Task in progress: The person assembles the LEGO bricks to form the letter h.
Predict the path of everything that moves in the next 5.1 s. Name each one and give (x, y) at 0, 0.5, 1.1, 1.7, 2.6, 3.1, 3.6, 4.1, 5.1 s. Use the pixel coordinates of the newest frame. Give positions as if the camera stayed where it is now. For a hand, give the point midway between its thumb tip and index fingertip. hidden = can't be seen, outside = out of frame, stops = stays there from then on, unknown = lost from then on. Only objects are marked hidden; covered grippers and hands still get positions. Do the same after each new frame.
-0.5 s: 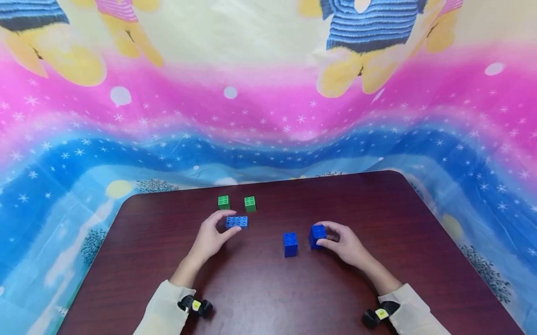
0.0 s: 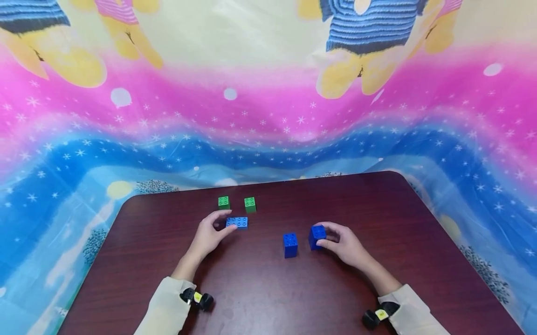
light blue 2x4 brick: (237, 222) (237, 222) (237, 223) (237, 224) (239, 222) (251, 222) (265, 226) (279, 231) (298, 238)
left hand: (236, 220) (236, 220) (238, 222) (236, 223) (239, 222) (251, 223) (265, 226) (279, 231) (298, 239)

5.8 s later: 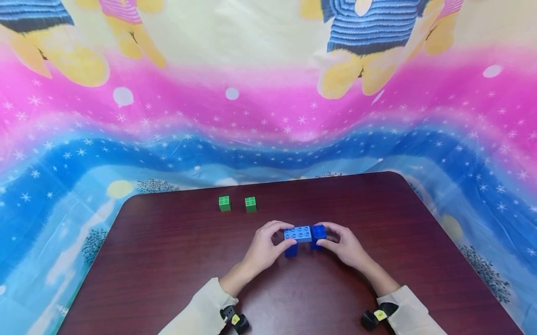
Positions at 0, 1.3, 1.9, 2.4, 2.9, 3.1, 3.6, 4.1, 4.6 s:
dark blue tall brick: (318, 236) (313, 240) (310, 242) stops
right hand: (319, 234) (313, 237) (309, 238) (308, 239) (307, 237) stops

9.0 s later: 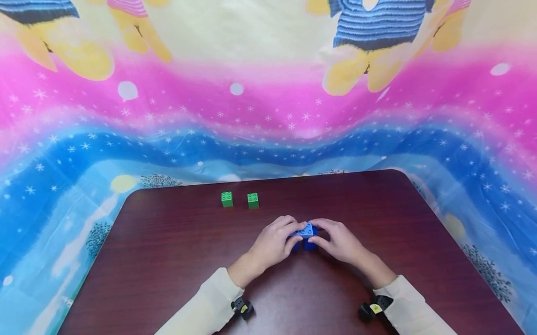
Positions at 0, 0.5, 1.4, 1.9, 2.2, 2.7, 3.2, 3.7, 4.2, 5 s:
left hand: (308, 232) (308, 233) (300, 233) (298, 233) (298, 234) (298, 233) (299, 233) (298, 234) (297, 233) (259, 219)

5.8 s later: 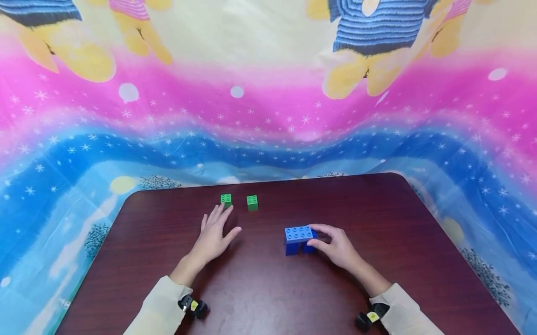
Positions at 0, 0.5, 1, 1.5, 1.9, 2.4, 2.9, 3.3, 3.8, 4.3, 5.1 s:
green 2x2 brick: (226, 200) (226, 200) (226, 200) (226, 200) (226, 200) (223, 202) (224, 203) (229, 203) (238, 204) (248, 206) (266, 212)
left hand: (238, 218) (232, 204) (229, 195) (227, 197) (227, 198) (225, 200) (226, 200) (231, 201) (240, 202) (251, 205) (269, 212)

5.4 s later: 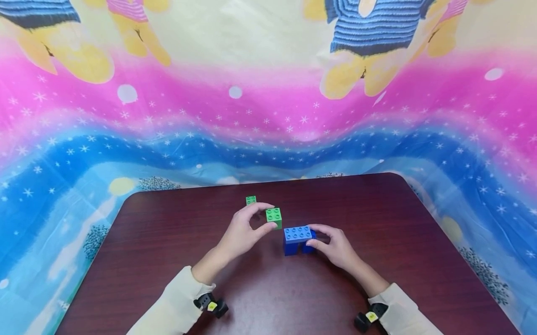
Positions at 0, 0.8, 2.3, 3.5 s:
green 2x2 brick: (274, 217) (293, 232) (292, 227) (292, 228)
left hand: (278, 218) (299, 233) (297, 229) (296, 229)

